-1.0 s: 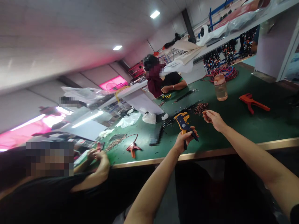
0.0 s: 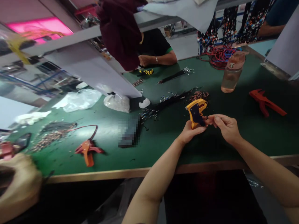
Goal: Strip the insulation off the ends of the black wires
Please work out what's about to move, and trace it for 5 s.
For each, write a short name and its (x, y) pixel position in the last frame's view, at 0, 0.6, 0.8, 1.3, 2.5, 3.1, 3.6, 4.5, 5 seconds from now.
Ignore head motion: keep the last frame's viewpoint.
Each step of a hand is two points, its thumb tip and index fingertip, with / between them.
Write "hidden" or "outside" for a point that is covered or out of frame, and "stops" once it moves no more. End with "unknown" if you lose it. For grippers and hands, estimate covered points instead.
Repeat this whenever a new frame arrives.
yellow and navy wire stripper: (196, 113) (194, 113) (193, 113) (193, 113) (199, 116) (201, 120) (201, 120) (197, 115) (197, 115)
short black wire: (213, 118) (210, 120) (210, 120) (209, 120) (227, 110) (225, 111) (224, 111) (223, 111) (213, 119)
left hand: (206, 129)/(206, 119) (206, 127)/(203, 121) (205, 126)/(202, 121) (205, 126)/(202, 123) (207, 134)/(209, 125) (209, 136)/(209, 132) (211, 135)/(206, 136) (209, 131)/(208, 124) (209, 131)/(208, 123)
right hand: (213, 116)/(207, 119) (210, 119)/(204, 120) (210, 118)/(204, 121) (210, 118)/(204, 120) (230, 104)/(222, 112) (227, 104)/(221, 112) (226, 104)/(221, 113) (223, 107)/(218, 113) (211, 119)/(206, 120)

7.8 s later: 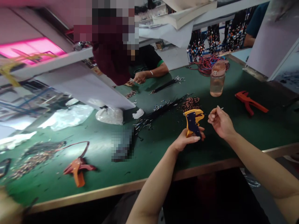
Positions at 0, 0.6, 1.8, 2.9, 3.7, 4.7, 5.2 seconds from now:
yellow and navy wire stripper: (193, 123) (194, 123) (193, 123) (187, 120) stops
short black wire: (214, 111) (212, 112) (212, 112) (213, 112) (201, 125) (200, 127) (201, 127)
left hand: (200, 140)/(204, 131) (202, 139)/(203, 135) (202, 138)/(201, 137) (199, 131)/(197, 130) (200, 132)/(198, 126) stops
right hand: (215, 106)/(212, 114) (213, 107)/(210, 115) (213, 107)/(211, 115) (213, 107)/(210, 114) (200, 126)/(193, 125) (198, 128)/(191, 129) (197, 128)/(191, 129)

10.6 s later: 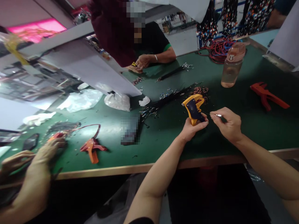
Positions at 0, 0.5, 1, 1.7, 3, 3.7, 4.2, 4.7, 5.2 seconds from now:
yellow and navy wire stripper: (194, 109) (197, 111) (195, 111) (191, 107) (201, 114) (200, 113) (183, 105) (189, 106) (188, 105)
short black wire: (214, 114) (213, 117) (213, 118) (216, 113) (219, 106) (220, 105) (219, 105) (208, 114) (212, 112)
left hand: (209, 124)/(206, 118) (211, 126)/(208, 119) (210, 123)/(205, 121) (206, 120)/(201, 120) (211, 128)/(209, 127) (212, 123)/(204, 130) (199, 114)/(196, 114) (203, 116)/(201, 117) (202, 116)/(200, 114)
right hand: (211, 115)/(207, 117) (208, 117)/(206, 119) (208, 117)/(206, 121) (213, 112)/(212, 116) (219, 102)/(218, 110) (220, 101)/(220, 110) (219, 101)/(219, 110) (206, 113)/(208, 118) (208, 112)/(210, 116)

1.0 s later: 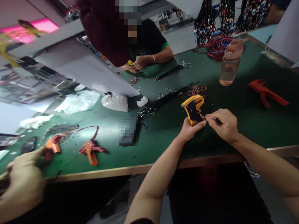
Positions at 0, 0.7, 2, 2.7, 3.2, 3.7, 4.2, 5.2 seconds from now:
yellow and navy wire stripper: (193, 110) (189, 107) (199, 114) (198, 112) (181, 105) (187, 106) (185, 105) (197, 110)
short black wire: (211, 118) (214, 112) (217, 104) (218, 103) (218, 104) (207, 113) (211, 111) (211, 115)
left hand: (208, 122)/(203, 120) (204, 119)/(200, 119) (209, 128)/(208, 126) (210, 122)/(203, 129) (197, 113)/(194, 113) (201, 116)/(199, 116) (200, 116)/(198, 113) (210, 125)/(208, 119)
right hand: (206, 116)/(204, 120) (211, 111)/(210, 115) (217, 101)/(216, 109) (218, 99)/(218, 109) (217, 100)/(218, 109) (205, 112)/(206, 117) (206, 111)/(208, 115) (206, 114)/(206, 118)

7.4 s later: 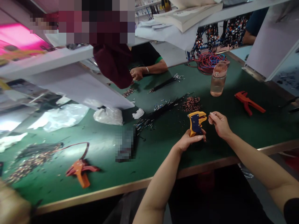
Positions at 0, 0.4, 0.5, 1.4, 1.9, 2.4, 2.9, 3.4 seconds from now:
yellow and navy wire stripper: (196, 123) (195, 123) (195, 123) (186, 119) (185, 118) (184, 117) (192, 121) (196, 125)
short black wire: (210, 115) (209, 115) (209, 115) (204, 121) (203, 120) (204, 119) (211, 114) (210, 115)
left hand: (204, 138)/(205, 134) (205, 135)/(202, 136) (205, 135)/(202, 138) (199, 131)/(200, 123) (197, 129)/(198, 121) (197, 128)/(197, 121) (201, 134)/(201, 125) (204, 139)/(204, 131)
right hand: (209, 113)/(209, 119) (208, 113)/(210, 119) (208, 113)/(210, 119) (201, 120)/(203, 124) (201, 120)/(202, 122) (201, 120)/(203, 122) (208, 114)/(210, 117) (209, 114)/(210, 118)

